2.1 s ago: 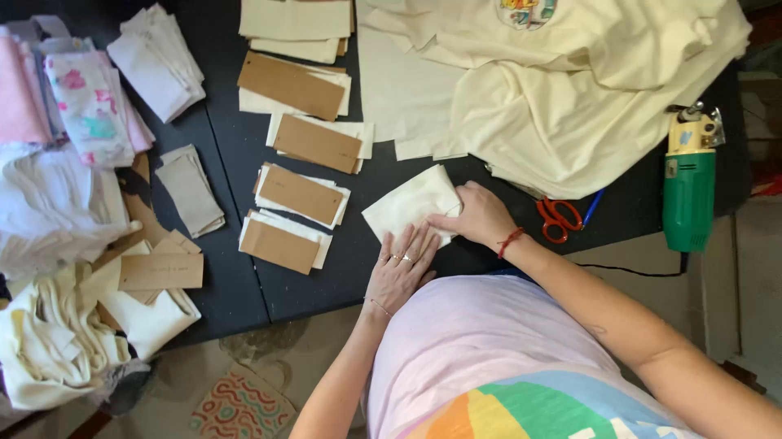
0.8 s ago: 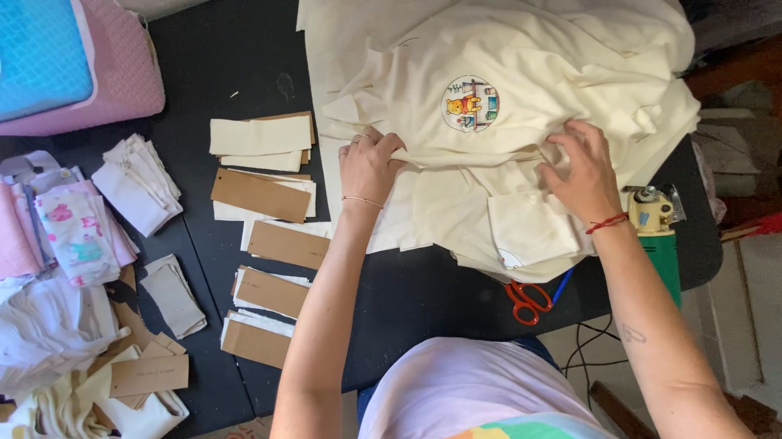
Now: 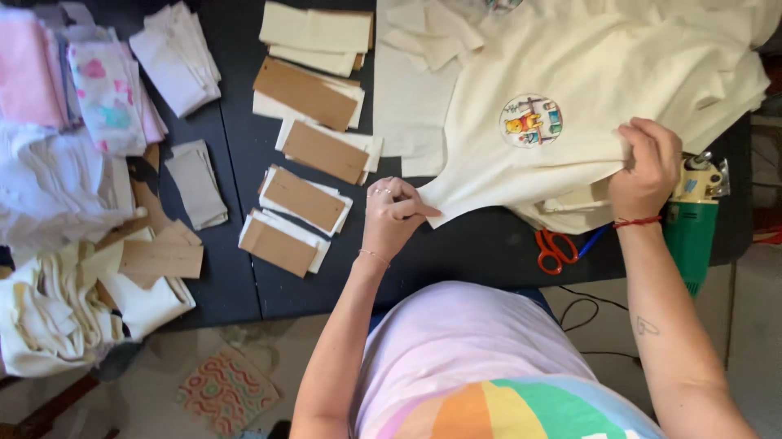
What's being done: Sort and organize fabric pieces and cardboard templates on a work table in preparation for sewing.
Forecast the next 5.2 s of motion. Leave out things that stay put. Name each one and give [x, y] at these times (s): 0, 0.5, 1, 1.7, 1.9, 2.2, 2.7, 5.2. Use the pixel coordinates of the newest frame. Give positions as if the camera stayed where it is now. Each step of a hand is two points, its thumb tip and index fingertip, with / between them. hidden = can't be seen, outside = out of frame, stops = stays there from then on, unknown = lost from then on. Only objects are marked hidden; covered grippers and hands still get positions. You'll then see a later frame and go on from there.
cream garment panel with Pooh patch: [544, 128] [537, 135] [512, 111] [466, 200] [477, 198] [483, 198] [497, 199] hidden
left hand: [430, 208]/[437, 213] [429, 207]/[427, 218] [312, 212]/[291, 216] [318, 313]/[320, 311] [317, 312]/[318, 309] [319, 327]/[317, 324] [313, 338]/[312, 337] [281, 325]/[267, 323]
right hand: [630, 132]/[621, 128] [650, 126]/[645, 121] [711, 74]/[710, 72] [518, 192]/[521, 169] [554, 221]/[580, 200] [581, 216]/[580, 208] [611, 193]/[643, 152] unknown

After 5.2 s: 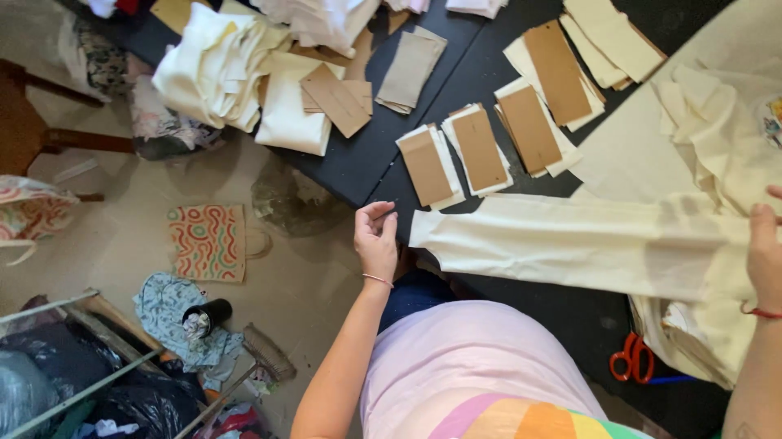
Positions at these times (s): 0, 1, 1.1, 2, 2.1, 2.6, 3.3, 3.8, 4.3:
folded cream fabric pieces: [202, 67] [202, 67] [202, 67] [212, 32] [235, 62] [260, 97] [241, 120] [240, 126] [249, 83]
left hand: [391, 216]/[384, 206] [172, 117]/[168, 106] [160, 109]/[152, 76] [139, 50]/[139, 31] [173, 71]/[172, 48] [193, 68]/[172, 44] [168, 137]/[152, 147] [155, 144]/[132, 161] [157, 26]/[147, 31]

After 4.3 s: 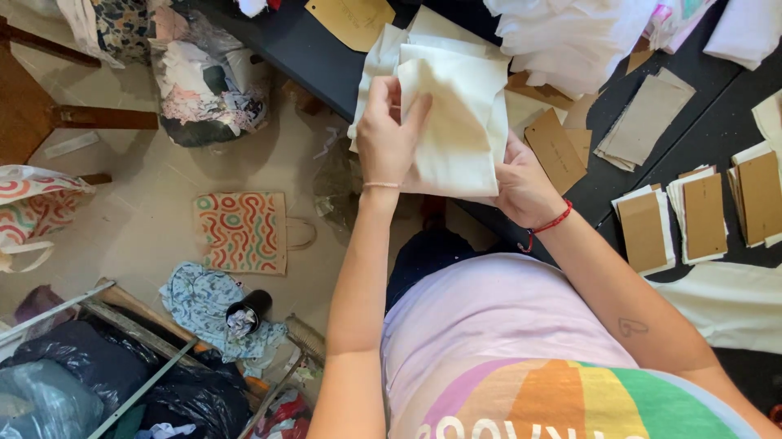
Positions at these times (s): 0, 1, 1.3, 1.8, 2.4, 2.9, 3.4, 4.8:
folded cream fabric pieces: [450, 134] [401, 131] [385, 156] [576, 156] [568, 169] [578, 173] [540, 197] [558, 147]
thick folded cream fabric stack: [422, 55] [422, 55] [422, 55] [433, 77] [434, 74] [360, 37] [544, 132] [415, 93]
bundle of long cream fabric pieces: hidden hidden hidden hidden [419, 108] [419, 108] [419, 108] [682, 235]
left hand: [427, 100]/[405, 102] [371, 161]/[363, 129] [385, 182]/[375, 147] [434, 171]/[445, 124] [411, 123]/[399, 101] [314, 62]/[307, 54] [556, 211]/[568, 161] [676, 306]/[700, 296]
right hand: [469, 162]/[476, 124] [505, 138]/[486, 107] [521, 133]/[489, 118] [548, 141]/[483, 137] [528, 158]/[498, 148] [513, 181]/[490, 166] [492, 173]/[476, 154] [707, 189]/[633, 166]

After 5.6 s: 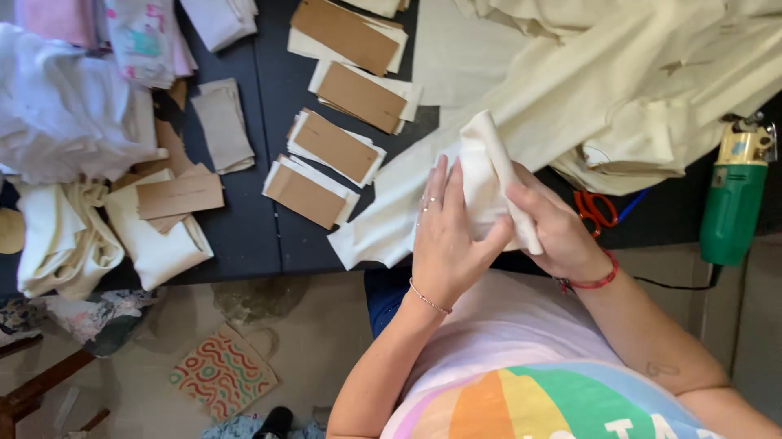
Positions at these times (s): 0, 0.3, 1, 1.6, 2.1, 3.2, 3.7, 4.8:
bundle of long cream fabric pieces: [491, 183] [496, 187] [451, 166] [455, 168] [471, 160] [477, 145] [479, 136] [488, 132]
left hand: [504, 223]/[454, 160] [465, 214]/[448, 166] [350, 236]/[338, 232] [447, 216]/[414, 201] [466, 192]/[452, 186] [447, 198]/[442, 187] [465, 190]/[459, 177] [469, 189]/[460, 179]
right hand: [510, 192]/[481, 154] [519, 183]/[497, 159] [547, 120]/[544, 101] [544, 119]/[544, 100] [516, 187]/[508, 164] [703, 27]/outside [577, 98]/[577, 95] [550, 128]/[548, 114]

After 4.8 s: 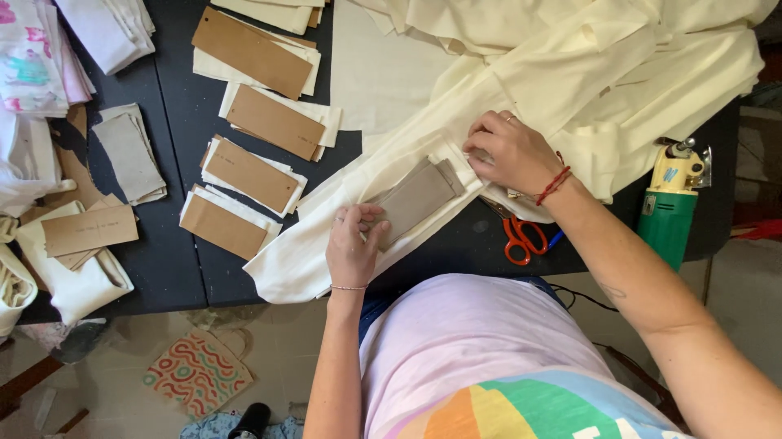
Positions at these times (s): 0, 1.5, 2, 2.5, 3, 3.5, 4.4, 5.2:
bundle of long cream fabric pieces: [397, 171] [399, 171] [392, 170] [352, 210] stops
grey fabric strips: [413, 199] [413, 199] [413, 199] [421, 197] [420, 214] [414, 238] [304, 239] [121, 176]
left hand: [388, 224]/[378, 215] [381, 225]/[378, 217] [382, 228]/[373, 215] [392, 237]/[381, 226] [372, 215]/[361, 204] [382, 221]/[376, 218] [229, 251]/[218, 230] [139, 270]/[135, 255]
right hand: [471, 159]/[469, 145] [554, 57]/[566, 57] [622, 36]/[622, 36] [437, 192]/[422, 161] [439, 231]/[432, 226] [419, 257]/[414, 248] [300, 250]/[299, 240] outside

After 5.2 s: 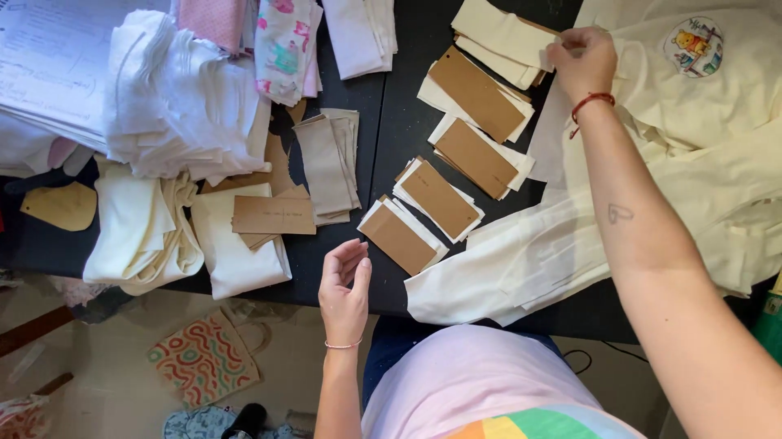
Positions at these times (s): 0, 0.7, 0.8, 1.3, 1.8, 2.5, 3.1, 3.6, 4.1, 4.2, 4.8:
cream fabric strip: [503, 30] [685, 66] [683, 116] [670, 246] [642, 266] [620, 254] hidden hidden hidden hidden hidden
cream fabric strip: [495, 61] [497, 52] [493, 56] [547, 117] [531, 213] [535, 255] [572, 245] [560, 253] stops
brown cardboard templates: [544, 49] [544, 49] [544, 49] [544, 49] [544, 49] hidden hidden [523, 47] [558, 21] [556, 18] hidden
cream fabric strip: hidden hidden hidden hidden hidden hidden hidden hidden [501, 38] [501, 38] [559, 77]
left hand: [364, 259]/[358, 244] [534, 90]/[518, 73] [531, 80]/[517, 71] [555, 109]/[555, 86] [546, 210]/[526, 213] [556, 255]/[535, 265] [538, 272]/[527, 243] [480, 258]/[471, 243] [467, 256]/[461, 242] [462, 257]/[458, 243] [426, 316]/[404, 302]
right hand: [549, 47]/[558, 40] [696, 61]/[734, 48] [703, 110]/[748, 87] [684, 249]/[701, 225] [668, 264]/[676, 252] [614, 282]/[583, 266] [614, 243]/[624, 218] [548, 97]/[559, 63] [577, 12]/[583, 28] [575, 16]/[589, 20] [575, 68]/[595, 81]

